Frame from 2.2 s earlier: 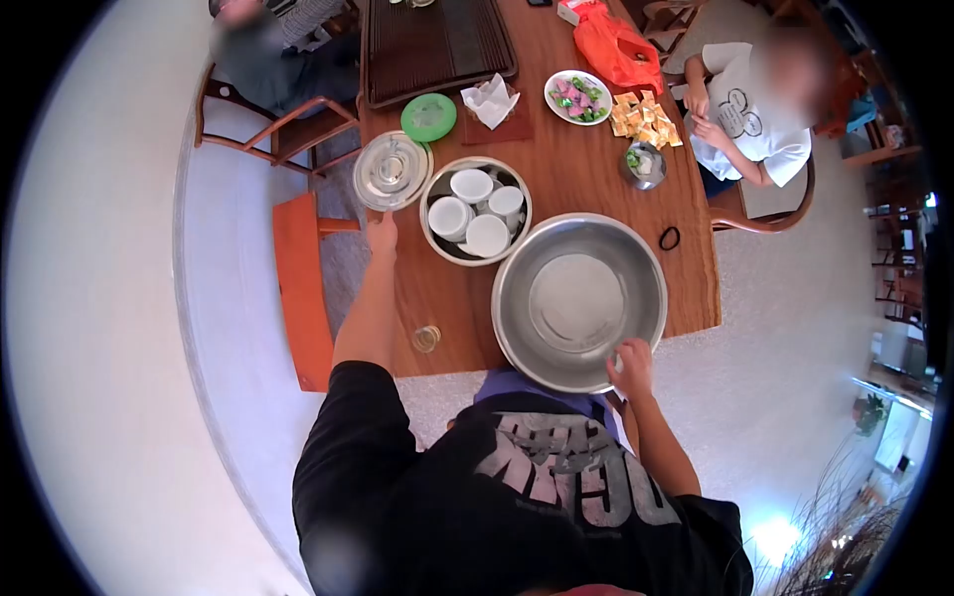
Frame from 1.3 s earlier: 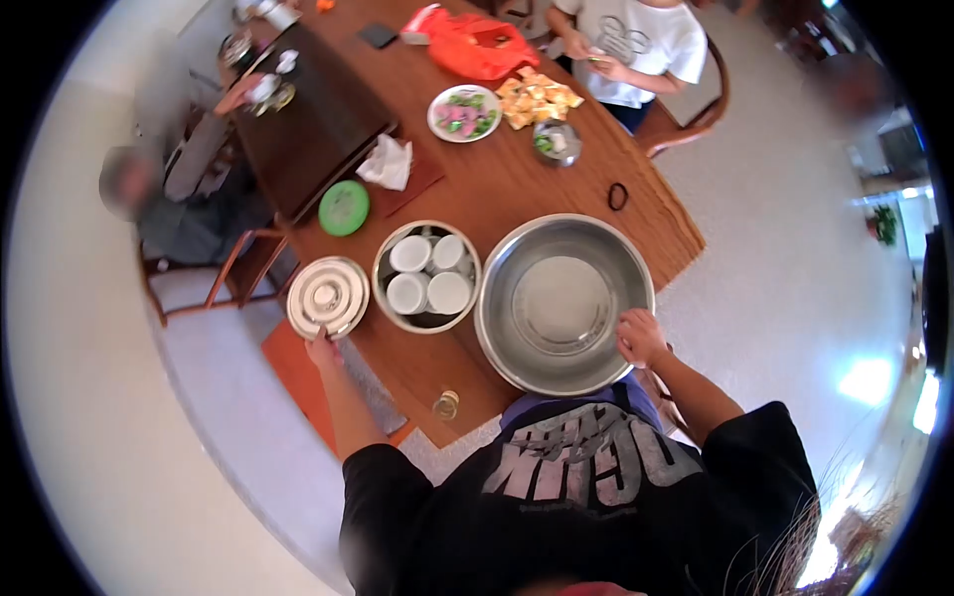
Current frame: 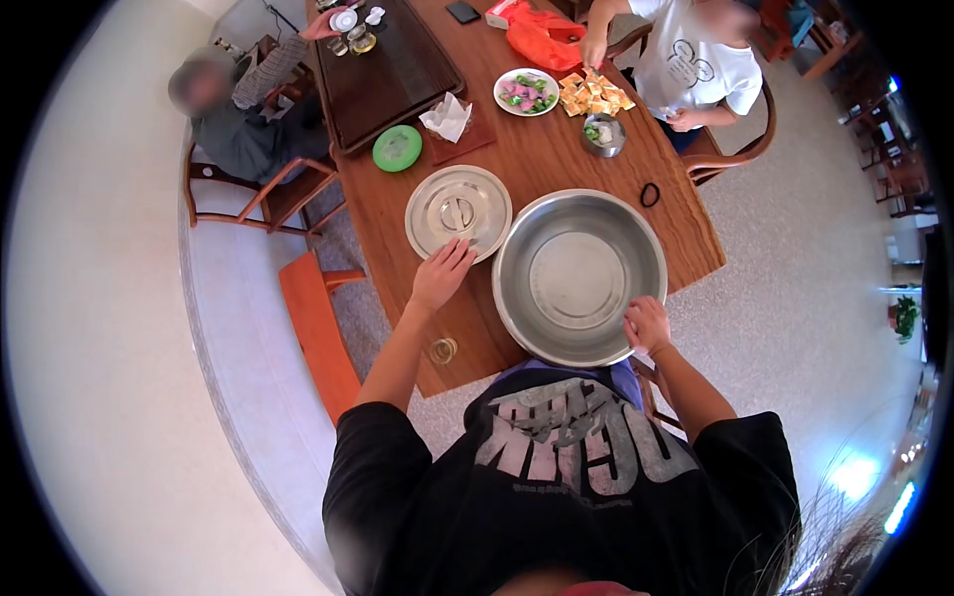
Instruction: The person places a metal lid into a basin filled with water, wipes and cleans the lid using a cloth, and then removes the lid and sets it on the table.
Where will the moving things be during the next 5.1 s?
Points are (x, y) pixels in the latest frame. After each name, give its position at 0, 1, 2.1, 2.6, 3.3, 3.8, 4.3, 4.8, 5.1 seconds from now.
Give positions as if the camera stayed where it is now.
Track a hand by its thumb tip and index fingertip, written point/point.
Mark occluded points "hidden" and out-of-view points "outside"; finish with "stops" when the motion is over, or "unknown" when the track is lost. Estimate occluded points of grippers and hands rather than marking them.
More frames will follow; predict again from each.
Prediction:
round metal lid: (458, 215) (507, 221) (573, 274) (571, 279) (570, 281) (576, 282) (579, 290) stops
small white cloth: hidden (618, 304) (628, 274) (629, 276) (604, 288) (612, 294) (611, 286) (610, 283) (604, 277)
left hand: (464, 266)/(472, 251) (507, 228)/(497, 222) (571, 280)/(566, 270) (569, 282)/(563, 274) (560, 291)/(540, 265) (555, 276)/(517, 270) (544, 291)/(532, 280) (543, 296)/(543, 277) (548, 285)/(554, 280)
right hand: (628, 322)/(630, 317) (617, 313)/(625, 298) (625, 293)/(627, 288) (629, 294)/(629, 264) (605, 303)/(607, 279) (608, 306)/(613, 283) (609, 302)/(617, 278) (607, 296)/(613, 273) (602, 280)/(606, 267)

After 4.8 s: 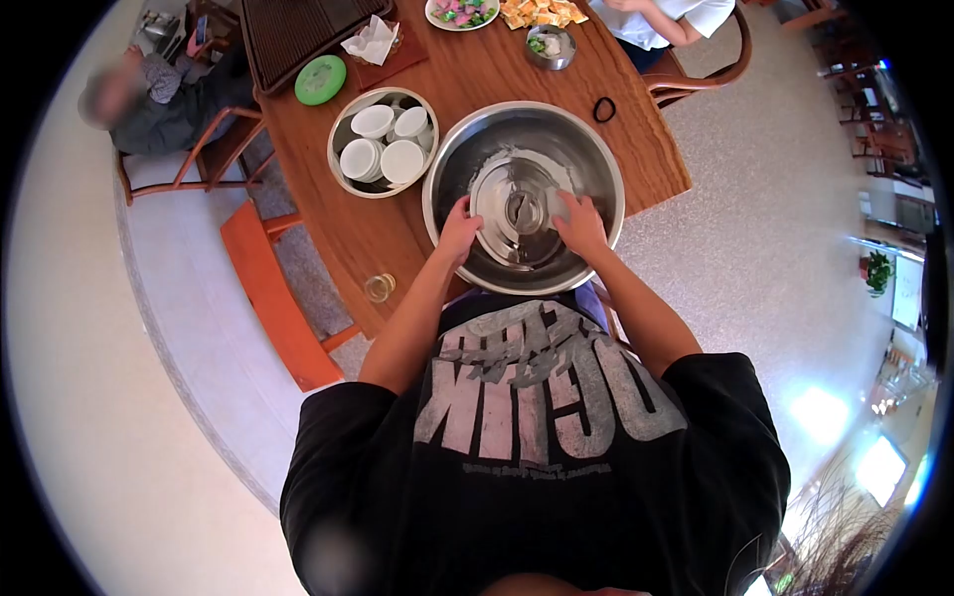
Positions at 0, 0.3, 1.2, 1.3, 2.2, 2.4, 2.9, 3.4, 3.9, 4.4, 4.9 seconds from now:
round metal lid: (520, 209) (522, 212) (520, 207) (520, 206) (517, 206) (512, 202) (502, 198) (500, 195) (503, 202) (506, 210) (515, 211)
small white cloth: (558, 203) (552, 197) (477, 196) (477, 196) (541, 164) (552, 178) (538, 225) (488, 231) (474, 189) (475, 183) (488, 219)
left hand: (482, 220)/(482, 198) (486, 207)/(494, 201) (498, 217)/(490, 201) (499, 216)/(490, 200) (479, 204)/(484, 202) (474, 202)/(478, 196) (462, 197)/(468, 189) (461, 194)/(468, 190) (453, 193)/(473, 205) (449, 196)/(478, 204) (459, 194)/(486, 200)
right hand: (555, 217)/(561, 192) (549, 200)/(554, 185) (494, 218)/(470, 201) (494, 216)/(471, 199) (541, 177)/(535, 164) (553, 193)/(546, 180) (540, 238)/(532, 225) (499, 252)/(483, 238) (476, 204)/(467, 189) (475, 198)/(466, 176) (499, 246)/(475, 236)

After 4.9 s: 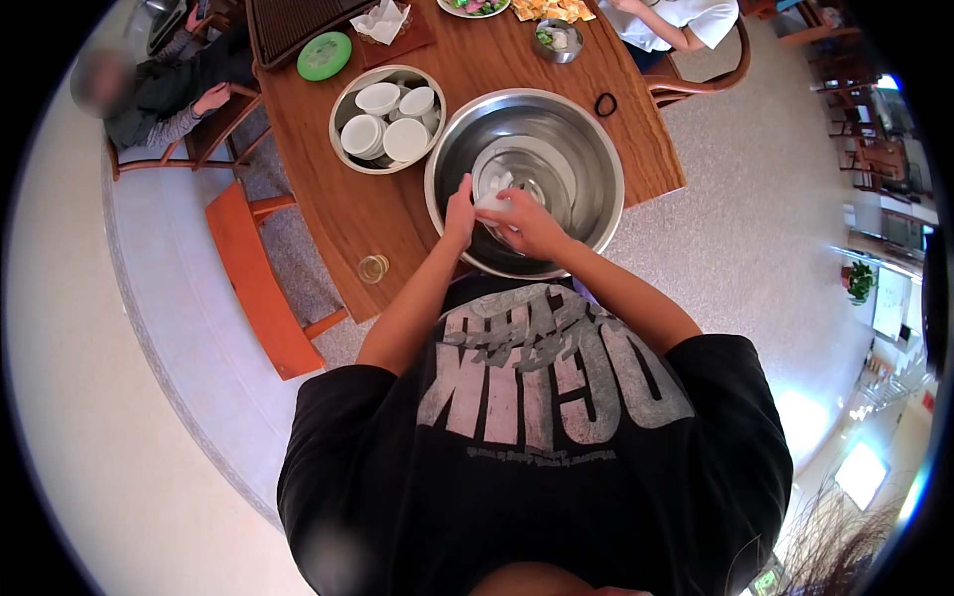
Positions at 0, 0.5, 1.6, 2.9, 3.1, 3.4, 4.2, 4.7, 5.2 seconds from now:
small white cloth: (493, 200) (532, 227) (522, 158) (540, 181) (519, 181) (521, 199) (520, 204) (526, 175) (525, 183)
right hand: (502, 228)/(479, 216) (547, 245)/(525, 236) (523, 175)/(510, 156) (539, 195)/(531, 175) (513, 198)/(507, 179) (523, 217)/(511, 203) (519, 222)/(507, 207) (527, 198)/(515, 178) (529, 206)/(514, 192)

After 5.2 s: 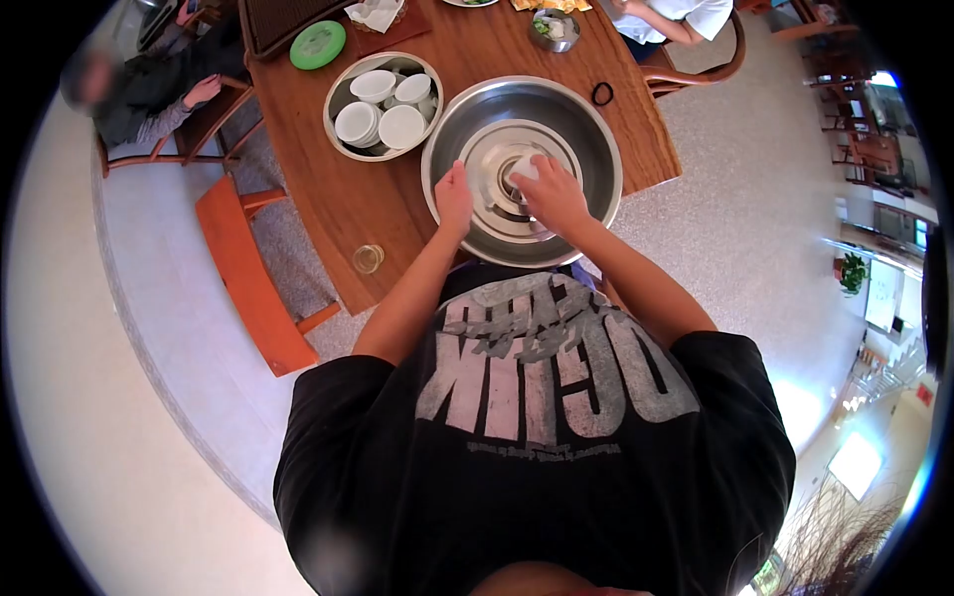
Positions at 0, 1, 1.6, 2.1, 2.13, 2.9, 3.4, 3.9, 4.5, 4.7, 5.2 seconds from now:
small white cloth: (525, 170) (516, 154) (489, 165) (490, 196) (488, 190) (498, 216) (488, 194) (491, 143) (540, 134) (553, 144) (555, 192)
right hand: (529, 193)/(514, 179) (519, 171)/(505, 158) (494, 184)/(478, 169) (500, 213)/(482, 202) (498, 207)/(481, 195) (515, 237)/(489, 230) (504, 214)/(474, 204) (500, 164)/(476, 143) (537, 146)/(530, 126) (549, 155)/(543, 135) (551, 190)/(565, 181)

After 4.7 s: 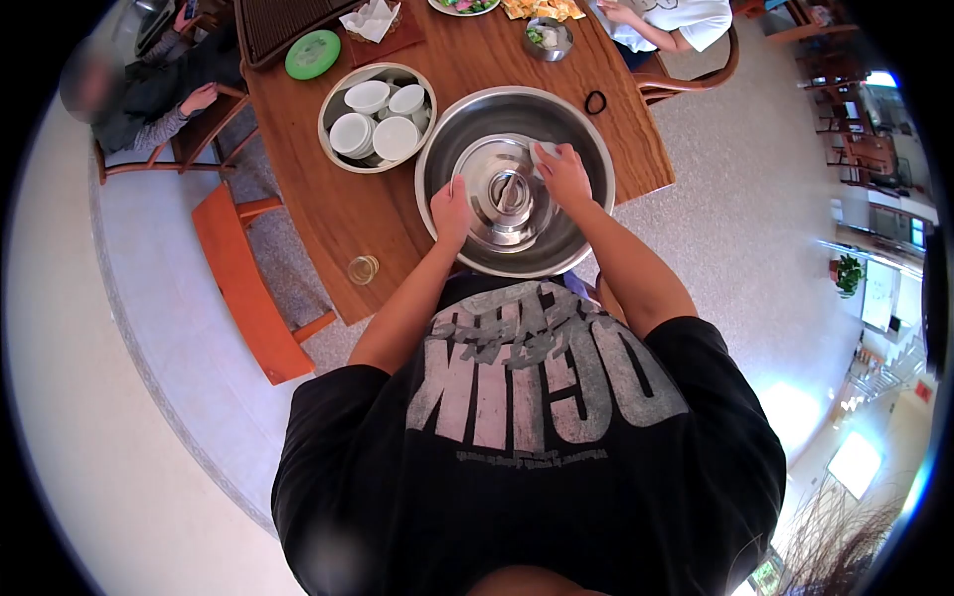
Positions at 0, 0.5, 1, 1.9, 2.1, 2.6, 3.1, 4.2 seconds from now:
round metal lid: (505, 192) (501, 185) (494, 170) (498, 175) (507, 183) (511, 189) stops
small white cloth: (544, 153) (546, 201) (514, 223) (478, 181) (489, 155) (485, 181) (517, 214) (518, 206)
left hand: (458, 175)/(467, 183) (451, 173)/(460, 196) (450, 172)/(464, 175) (445, 175)/(486, 185) stops
right hand: (540, 165)/(534, 145) (543, 199)/(556, 190) (518, 211)/(523, 218) (472, 189)/(497, 181) (482, 153)/(507, 152) (486, 191)/(499, 173) (520, 226)/(523, 204) (519, 218)/(523, 204)

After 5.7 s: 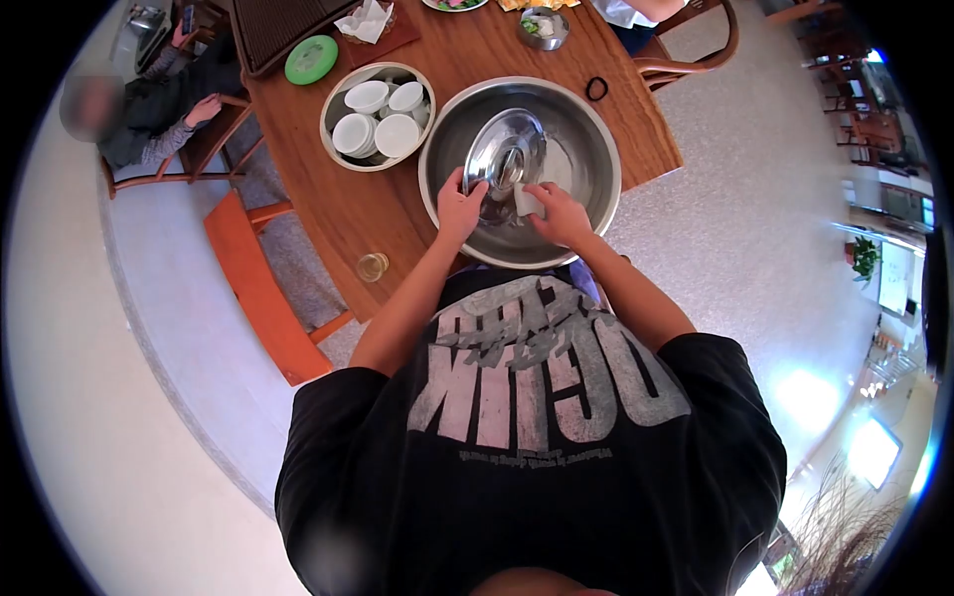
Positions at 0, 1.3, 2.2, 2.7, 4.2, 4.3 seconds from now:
round metal lid: (504, 165) (488, 179) stops
small white cloth: (528, 200) (556, 186) (523, 157) (476, 169) (510, 203) (522, 196)
left hand: (486, 183)/(480, 173) (451, 201)/(437, 179) (456, 185)/(454, 167) (452, 190)/(449, 170) stops
right hand: (533, 218)/(527, 190) (560, 198)/(566, 177) (521, 165)/(528, 151) (478, 179)/(476, 165) (516, 216)/(506, 204) (528, 206)/(519, 194)

